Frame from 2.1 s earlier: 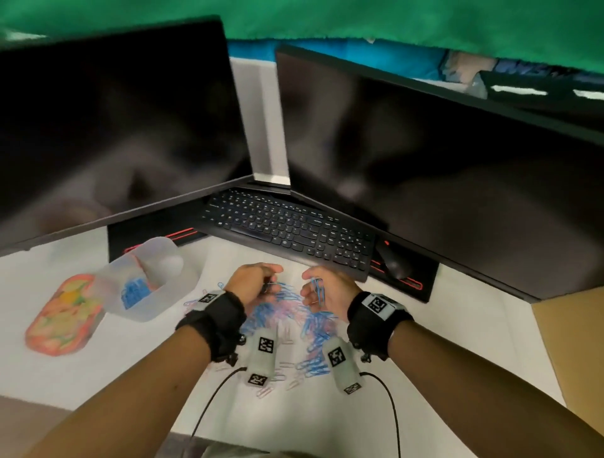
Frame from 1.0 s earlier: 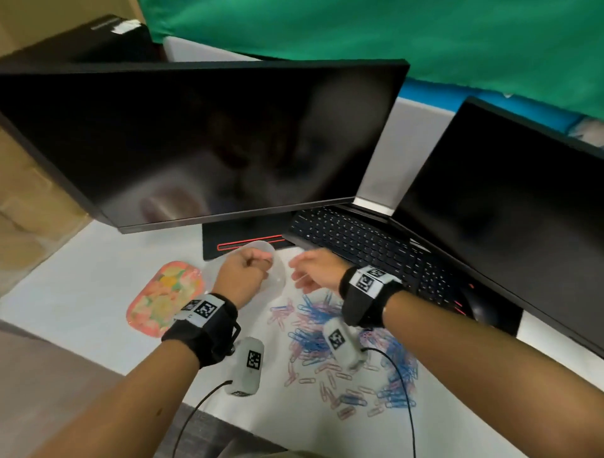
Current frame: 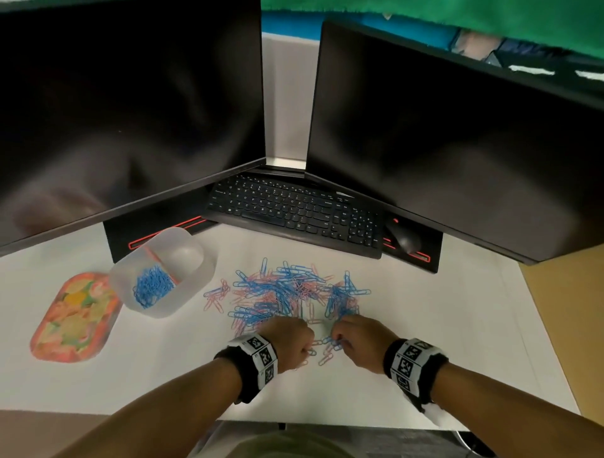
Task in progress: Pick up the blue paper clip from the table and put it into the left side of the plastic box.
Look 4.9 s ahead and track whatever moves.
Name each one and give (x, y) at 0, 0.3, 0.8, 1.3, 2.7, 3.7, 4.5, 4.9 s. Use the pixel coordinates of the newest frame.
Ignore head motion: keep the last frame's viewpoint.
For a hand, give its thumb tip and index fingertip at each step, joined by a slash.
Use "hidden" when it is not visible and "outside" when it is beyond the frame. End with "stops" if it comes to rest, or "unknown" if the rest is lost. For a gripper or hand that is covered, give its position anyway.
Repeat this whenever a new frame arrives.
bunch of blue paper clips: hidden hidden hidden hidden (307, 306) (125, 279) hidden hidden
left hand: (305, 346)/(302, 346) (301, 330)/(299, 334) (297, 309)/(310, 313) (326, 312)/(325, 320) (313, 297)/(313, 310) (125, 255)/(129, 260) (182, 260)/(192, 256) (239, 313)/(250, 315)
right hand: (343, 339)/(335, 339) (344, 341)/(335, 339) (346, 327)/(340, 328) (358, 306)/(351, 314) (353, 345)/(351, 349) (160, 270)/(157, 282) (233, 256)/(224, 261) (304, 297)/(293, 302)

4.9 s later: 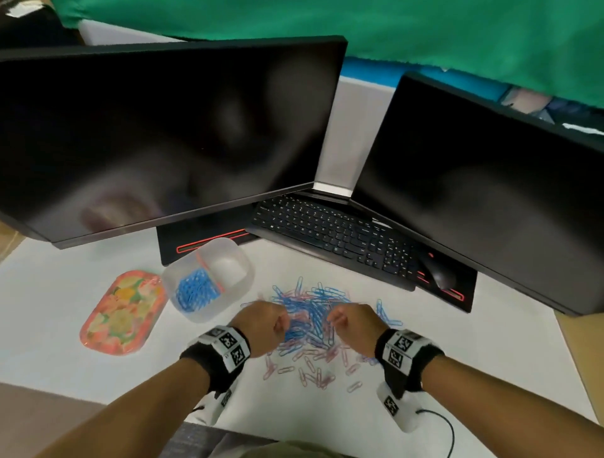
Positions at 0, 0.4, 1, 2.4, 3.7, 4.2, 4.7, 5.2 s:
left hand: (277, 328)/(287, 332) (286, 348)/(310, 339) (291, 342)/(292, 340) (259, 308)/(265, 312) (267, 298)/(267, 308) (270, 301)/(264, 318) (270, 330)/(271, 328) (267, 321)/(277, 318)
right hand: (341, 321)/(328, 324) (320, 371)/(299, 335) (325, 331)/(319, 327) (322, 320)/(317, 322) (310, 294)/(316, 310) (299, 334)/(293, 337) (300, 335)/(292, 335) (299, 321)/(285, 323)

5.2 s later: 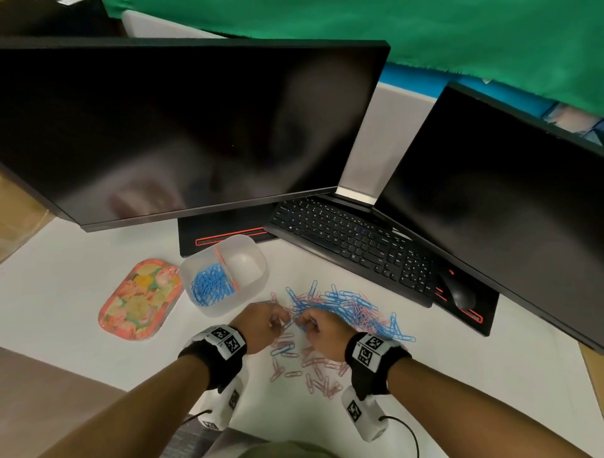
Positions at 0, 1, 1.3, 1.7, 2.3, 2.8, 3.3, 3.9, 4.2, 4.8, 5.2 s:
bunch of blue paper clips: hidden hidden hidden hidden hidden (278, 322) hidden hidden hidden (279, 311) (270, 310)
left hand: (279, 323)/(289, 321) (200, 269)/(203, 259) (212, 263)/(216, 255) (268, 322)/(274, 327) (284, 341)/(285, 340) (264, 333)/(277, 323) (262, 321)/(276, 314) (259, 303)/(262, 296) (262, 304)/(263, 306) (275, 313)/(284, 309) (277, 297)/(277, 308)
right hand: (311, 327)/(297, 327) (219, 261)/(215, 269) (252, 263)/(240, 264) (323, 315)/(312, 320) (338, 336)/(323, 332) (343, 329)/(331, 328) (341, 325)/(332, 325) (336, 340)/(323, 336) (337, 337)/(323, 330) (329, 325)/(327, 332) (328, 315)/(333, 330)

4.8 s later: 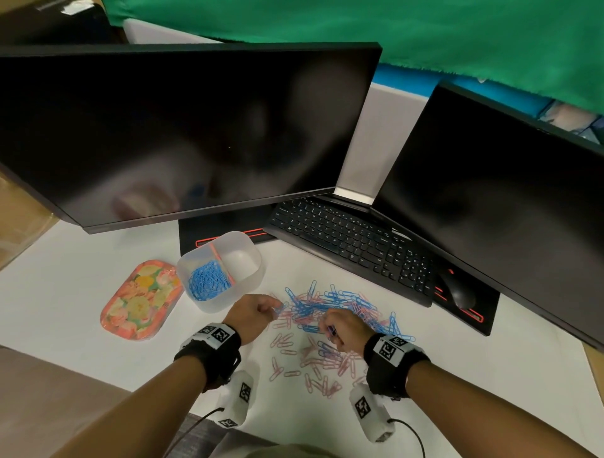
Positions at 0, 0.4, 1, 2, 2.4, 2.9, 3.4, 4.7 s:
bunch of blue paper clips: (277, 311) (268, 309) (281, 309) (273, 313) (245, 297) (206, 276) hidden hidden
bunch of blue paper clips: (332, 330) (339, 335) hidden hidden (298, 310) hidden hidden hidden
left hand: (274, 312)/(283, 309) (275, 296)/(275, 308) (296, 311)/(292, 320) (290, 315)/(286, 325) (274, 294)/(274, 300) (196, 247)/(201, 254) (237, 254)/(246, 254) (290, 315)/(293, 319)
right hand: (327, 324)/(325, 331) (326, 315)/(330, 329) (328, 344)/(319, 335) (333, 341)/(321, 336) (293, 298)/(292, 308) (214, 259)/(211, 268) (273, 261)/(265, 265) (321, 327)/(307, 325)

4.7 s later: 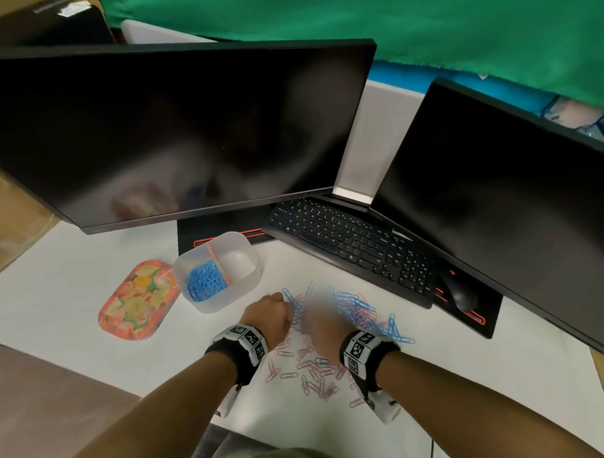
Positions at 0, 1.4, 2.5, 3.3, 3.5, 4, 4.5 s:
left hand: (287, 316)/(291, 320) (281, 319)/(287, 321) (276, 294)/(284, 292) (286, 297)/(290, 291) (284, 300)/(287, 301) (292, 305)/(295, 300) (279, 298)/(292, 299)
right hand: (318, 329)/(304, 326) (322, 337)/(309, 336) (323, 299)/(322, 304) (314, 289)/(296, 283) (318, 293)/(307, 291) (329, 290)/(321, 286) (319, 287)/(316, 293)

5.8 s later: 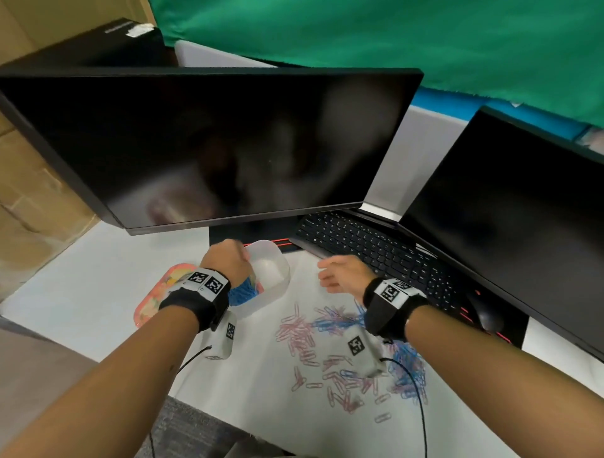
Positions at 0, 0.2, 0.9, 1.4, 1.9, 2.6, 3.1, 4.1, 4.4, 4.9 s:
bunch of blue paper clips: (326, 324) (326, 324) (343, 327) (345, 320) (343, 309) (300, 300) (240, 283) hidden hidden hidden
left hand: (242, 257)/(242, 258) (282, 272)/(292, 274) (326, 326)/(325, 326) (327, 321)/(338, 314) (335, 308)/(342, 306) (306, 269)/(316, 282) (238, 249)/(243, 254) (352, 365)/(350, 362) (340, 355)/(339, 353) (334, 335)/(350, 330)
right hand: (327, 269)/(319, 269) (364, 296)/(353, 294) (353, 326)/(353, 327) (365, 317)/(351, 314) (344, 315)/(347, 321) (319, 295)/(309, 286) (340, 301)/(331, 297) (382, 354)/(374, 355) (386, 353)/(381, 356) (376, 334)/(363, 332)

